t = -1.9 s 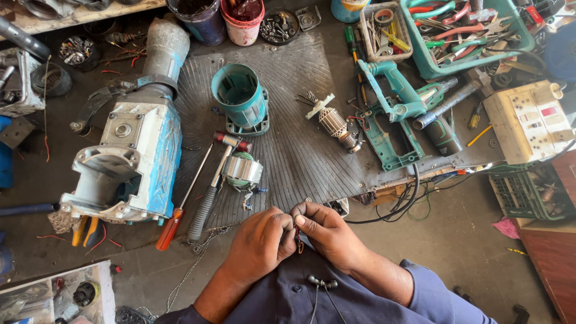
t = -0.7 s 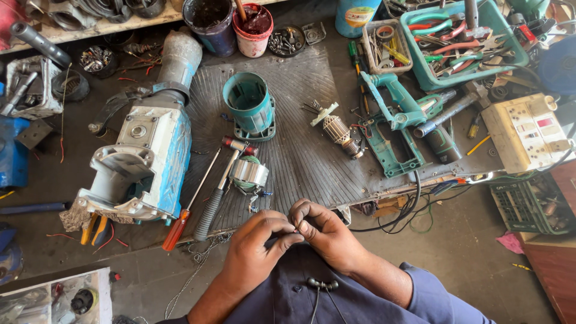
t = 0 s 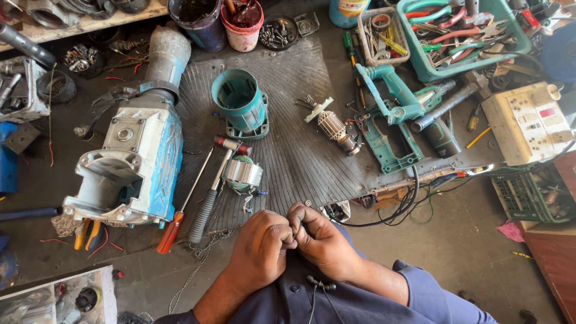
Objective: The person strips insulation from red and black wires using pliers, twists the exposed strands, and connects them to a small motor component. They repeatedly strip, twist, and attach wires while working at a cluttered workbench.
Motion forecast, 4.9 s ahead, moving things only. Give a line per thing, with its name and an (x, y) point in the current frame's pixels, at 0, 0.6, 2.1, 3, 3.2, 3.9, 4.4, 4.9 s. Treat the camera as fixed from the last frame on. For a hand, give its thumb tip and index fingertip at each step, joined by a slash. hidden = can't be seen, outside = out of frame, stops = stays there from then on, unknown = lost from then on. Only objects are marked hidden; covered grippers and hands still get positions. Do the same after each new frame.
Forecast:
thin red and black wires: (294, 238) (295, 220) (222, 242) (203, 249) (200, 257) (244, 249) (236, 222) (229, 222)
left hand: (288, 240)/(285, 238) (291, 228)/(287, 216) (213, 247)/(208, 233) (206, 243)/(198, 240) (201, 246)/(191, 248) (225, 248)/(225, 248) (231, 223)/(239, 220) (226, 227)/(226, 227)
right hand: (292, 224)/(293, 230) (303, 208)/(298, 210) (231, 232)/(231, 240) (197, 261)/(207, 273) (197, 271)/(212, 284) (231, 260)/(247, 269) (225, 234)/(235, 228) (226, 227)/(229, 216)

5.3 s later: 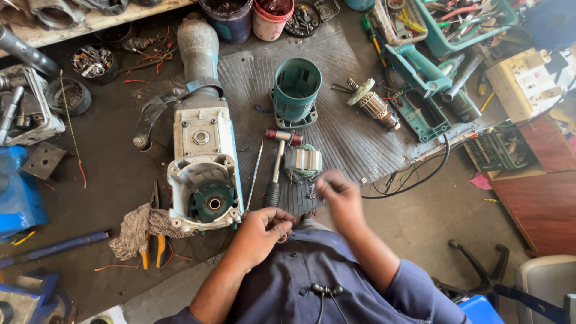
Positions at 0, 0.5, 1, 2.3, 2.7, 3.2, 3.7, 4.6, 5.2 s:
thin red and black wires: (285, 234) (287, 224) (308, 204) (328, 197) (330, 199) (326, 198) stops
small silver motor stator with green windings: (303, 161) (312, 164) (318, 164) (313, 165) stops
left hand: (289, 223)/(292, 221) (285, 216)/(285, 215) (312, 204)/(309, 203) (318, 194)/(317, 192) (318, 194)/(318, 194) (316, 192)/(318, 191) stops
right hand: (312, 187)/(313, 186) (331, 166)/(310, 143) (345, 178)/(340, 166) (338, 191)/(339, 184) (342, 188)/(333, 180) (333, 191)/(331, 182) (330, 187)/(327, 194) (330, 193)/(329, 186) (331, 187)/(325, 193)

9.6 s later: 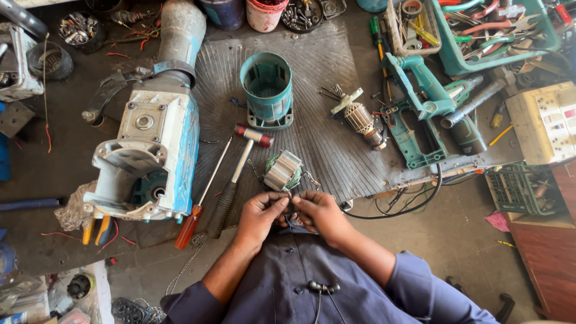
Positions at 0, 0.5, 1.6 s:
thin red and black wires: (291, 209) (292, 212) (307, 201)
left hand: (285, 200)/(289, 198) (286, 205)/(291, 207) (274, 217)/(278, 211)
right hand: (297, 196)/(296, 202) (295, 203)/(290, 199) (301, 185)/(300, 189)

